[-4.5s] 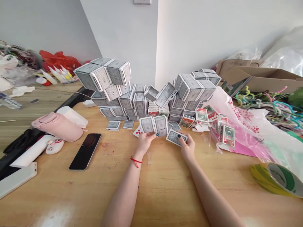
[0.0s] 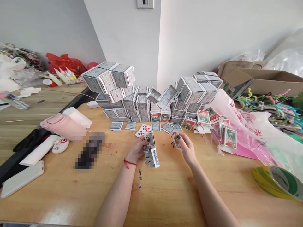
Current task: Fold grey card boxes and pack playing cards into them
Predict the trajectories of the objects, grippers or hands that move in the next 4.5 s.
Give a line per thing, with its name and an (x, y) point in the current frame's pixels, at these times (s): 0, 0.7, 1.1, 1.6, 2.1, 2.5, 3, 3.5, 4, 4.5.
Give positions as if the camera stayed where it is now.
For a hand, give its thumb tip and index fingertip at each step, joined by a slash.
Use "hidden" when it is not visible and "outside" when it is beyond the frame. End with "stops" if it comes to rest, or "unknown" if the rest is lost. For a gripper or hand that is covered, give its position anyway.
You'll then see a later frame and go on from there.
grey-backed red face card: (177, 141) (171, 148) (169, 153) (170, 153) (174, 146) (174, 146) (175, 150) (176, 153) (175, 156) (176, 146)
left hand: (151, 141)/(151, 140) (152, 141)/(152, 139) (152, 141)/(152, 139) (152, 141)/(152, 138) (154, 140)/(154, 136) (154, 141)/(154, 137) (158, 143)/(157, 141) (158, 145)/(157, 145) (158, 147)/(158, 146) (158, 143)/(157, 140)
right hand: (178, 138)/(175, 134) (176, 143)/(165, 144) (173, 150)/(163, 150) (175, 151)/(164, 152) (177, 140)/(172, 147) (176, 140)/(170, 148) (173, 146)/(171, 148) (173, 148)/(172, 152) (171, 151)/(171, 156) (174, 144)/(172, 144)

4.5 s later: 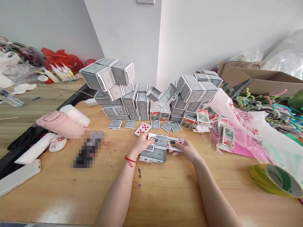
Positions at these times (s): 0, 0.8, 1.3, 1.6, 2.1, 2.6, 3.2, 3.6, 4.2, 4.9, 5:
grey folded playing-card box piece: (154, 148) (154, 148) (155, 148) (154, 148) (155, 148) (155, 150) (150, 152) (150, 153) (152, 149) (150, 151) (150, 152)
left hand: (157, 141)/(157, 139) (156, 141)/(156, 139) (157, 141)/(156, 138) (155, 141)/(156, 139) (155, 141)/(156, 139) (159, 144)/(158, 140) (150, 144)/(151, 141) (148, 143)/(149, 142) (149, 140)/(149, 139) (147, 142)/(146, 141) (147, 142)/(145, 141)
right hand: (174, 143)/(171, 142) (172, 141)/(171, 140) (172, 140)/(170, 138) (172, 140)/(170, 138) (172, 140)/(171, 138) (174, 143)/(172, 142) (176, 138)/(175, 139) (172, 142)/(171, 146) (173, 144)/(171, 147) stops

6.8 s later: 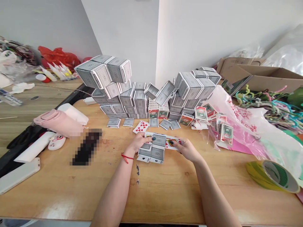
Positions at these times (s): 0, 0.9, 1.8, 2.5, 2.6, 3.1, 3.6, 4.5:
grey folded playing-card box piece: (152, 148) (156, 145) (153, 147) (153, 148) (154, 149) (154, 143) (164, 133) (158, 142)
grey-backed red face card: (173, 143) (175, 140) (174, 143) (173, 143) (175, 143) (190, 132) (171, 141) (170, 138)
left hand: (155, 140)/(155, 140) (156, 142)/(157, 137) (156, 140)/(155, 139) (156, 140)/(154, 141) (156, 140)/(154, 141) (154, 137)/(153, 136) (168, 148)/(168, 131) (161, 141)/(154, 125)
right hand: (172, 142)/(171, 146) (175, 140)/(170, 139) (172, 141)/(173, 149) (172, 141)/(180, 149) (172, 141)/(179, 149) (189, 132)/(190, 137) (175, 141)/(168, 135) (173, 137)/(169, 134)

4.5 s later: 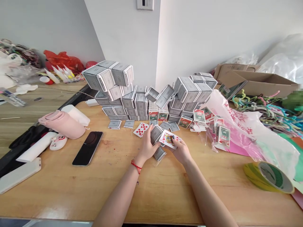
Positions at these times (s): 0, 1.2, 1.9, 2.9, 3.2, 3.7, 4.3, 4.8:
grey folded playing-card box piece: (158, 143) (159, 146) (158, 147) (159, 149) stops
left hand: (161, 142)/(154, 127) (156, 138)/(157, 133) (157, 138)/(156, 130) (157, 138)/(158, 136) (158, 139)/(158, 136) (158, 139)/(158, 136) (159, 140)/(159, 140) (159, 139)/(156, 135)
right hand: (172, 138)/(169, 135) (169, 141)/(170, 133) (170, 140)/(170, 135) (168, 140)/(167, 139) (167, 139)/(167, 138) (169, 144)/(169, 142) stops

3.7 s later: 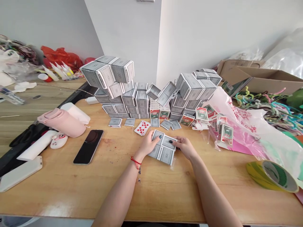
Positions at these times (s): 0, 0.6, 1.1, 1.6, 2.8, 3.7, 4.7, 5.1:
left hand: (160, 137)/(159, 134) (160, 138)/(160, 138) (160, 137)/(157, 133) (160, 137)/(157, 134) (160, 137)/(155, 134) (163, 139)/(162, 139) (160, 143)/(159, 132) (161, 142)/(165, 136)

